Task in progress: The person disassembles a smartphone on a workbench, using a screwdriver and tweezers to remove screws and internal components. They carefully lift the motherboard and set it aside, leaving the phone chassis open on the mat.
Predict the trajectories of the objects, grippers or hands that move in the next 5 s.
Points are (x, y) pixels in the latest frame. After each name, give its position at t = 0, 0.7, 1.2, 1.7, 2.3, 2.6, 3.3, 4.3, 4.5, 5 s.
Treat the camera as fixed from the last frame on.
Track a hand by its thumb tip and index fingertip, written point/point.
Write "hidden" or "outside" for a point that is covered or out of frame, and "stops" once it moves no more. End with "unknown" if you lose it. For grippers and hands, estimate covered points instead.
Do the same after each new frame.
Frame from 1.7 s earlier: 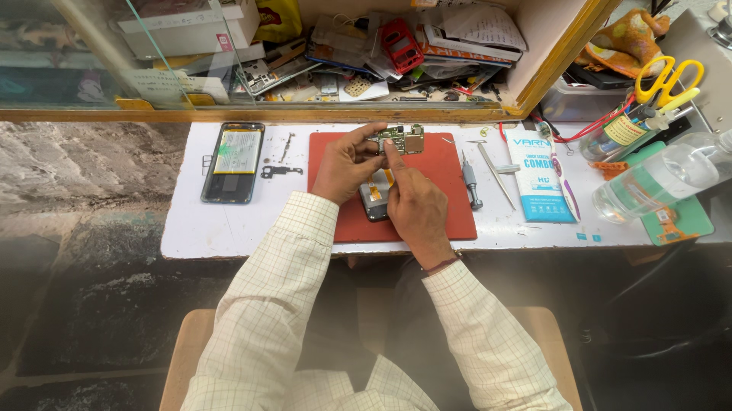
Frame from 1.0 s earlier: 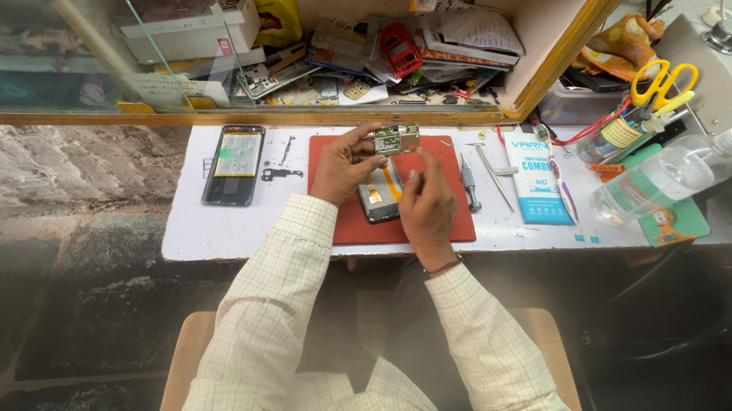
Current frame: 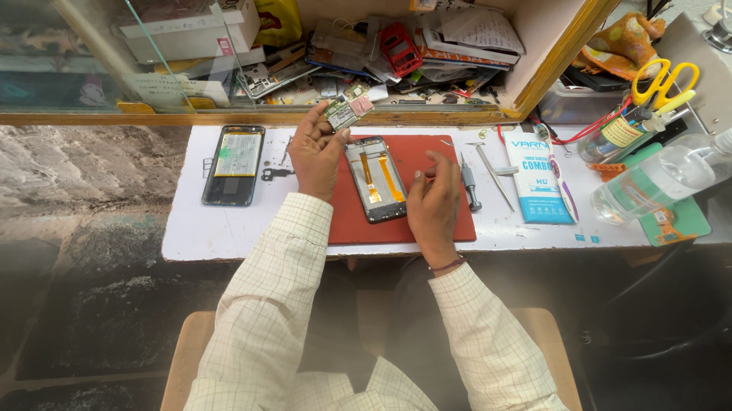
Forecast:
green phone motherboard: (349, 107) (333, 111) (338, 110) (349, 112) (364, 119) (364, 119) (364, 119) (351, 110) (354, 111) (378, 130)
phone chassis with orange flex cables: (376, 179) (373, 178) (377, 179) (377, 179) (377, 179) (377, 179) (377, 179) (380, 156) (381, 149) (387, 151)
left hand: (345, 131)/(326, 102) (334, 130)/(315, 107) (335, 129)/(318, 105) (345, 133)/(330, 104) (357, 138)/(345, 104) (358, 138)/(347, 105) (358, 139)/(346, 106) (349, 131)/(332, 100) (350, 130)/(334, 98) (369, 149)/(362, 115)
right hand: (418, 176)/(426, 155) (398, 156)/(382, 148) (422, 148)/(413, 124) (428, 144)/(424, 131) (428, 148)/(424, 133) (428, 146)/(423, 133) (424, 146)/(422, 138) (399, 183)/(397, 128) (408, 172)/(395, 120) (411, 166)/(418, 138)

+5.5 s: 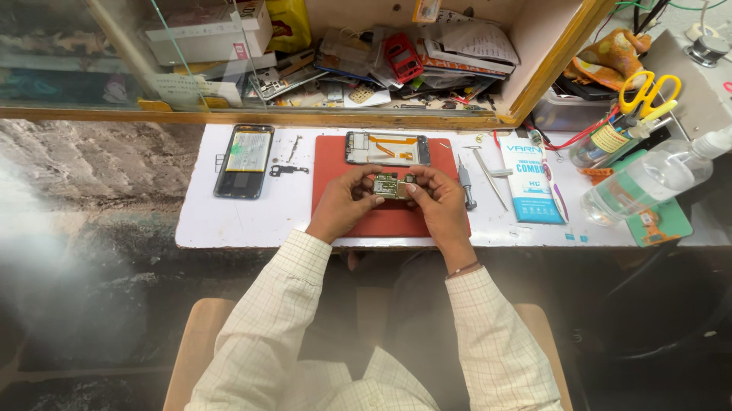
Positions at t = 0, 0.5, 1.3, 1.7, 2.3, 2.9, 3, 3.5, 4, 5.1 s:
long metal tweezers: (489, 179) (489, 179) (489, 179) (489, 179) (489, 179) (489, 179) (489, 179) (489, 179) (489, 179) (474, 173)
left hand: (381, 200)/(382, 171) (380, 207)/(378, 170) (385, 192)/(385, 176) (390, 188)/(394, 186) (380, 186)/(382, 177) (375, 183)/(379, 173) (374, 184)/(378, 172) (372, 179)/(374, 173) (368, 173)/(371, 172) (364, 171)/(366, 169)
right hand: (410, 186)/(410, 169) (413, 189)/(413, 171) (410, 185)/(407, 173) (410, 181)/(407, 169) (414, 180)/(410, 169) (414, 178)/(413, 167) (415, 177)/(412, 167) (412, 179)/(410, 169) (413, 174)/(416, 166) (495, 187)/(504, 181)

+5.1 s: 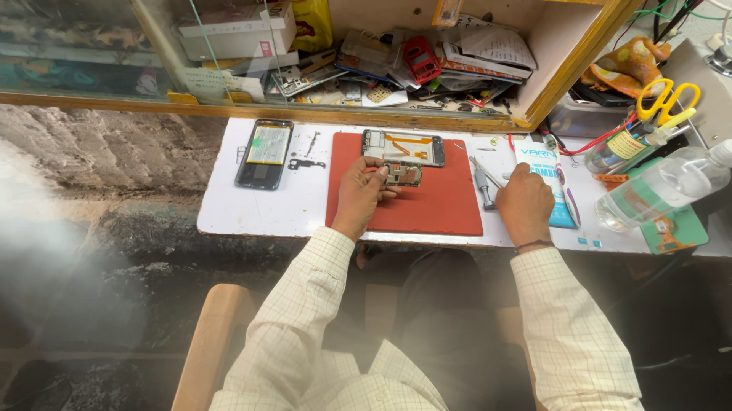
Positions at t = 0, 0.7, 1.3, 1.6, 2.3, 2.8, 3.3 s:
green phone motherboard: (401, 175) (394, 174) (602, 297) (590, 284) (409, 186) stops
long metal tweezers: (489, 176) (501, 156) hidden hidden (449, 182) (442, 181) (441, 179)
left hand: (383, 168)/(386, 167) (377, 167)/(378, 166) (584, 278)/(586, 280) (568, 273)/(572, 270) (394, 176)/(399, 173) stops

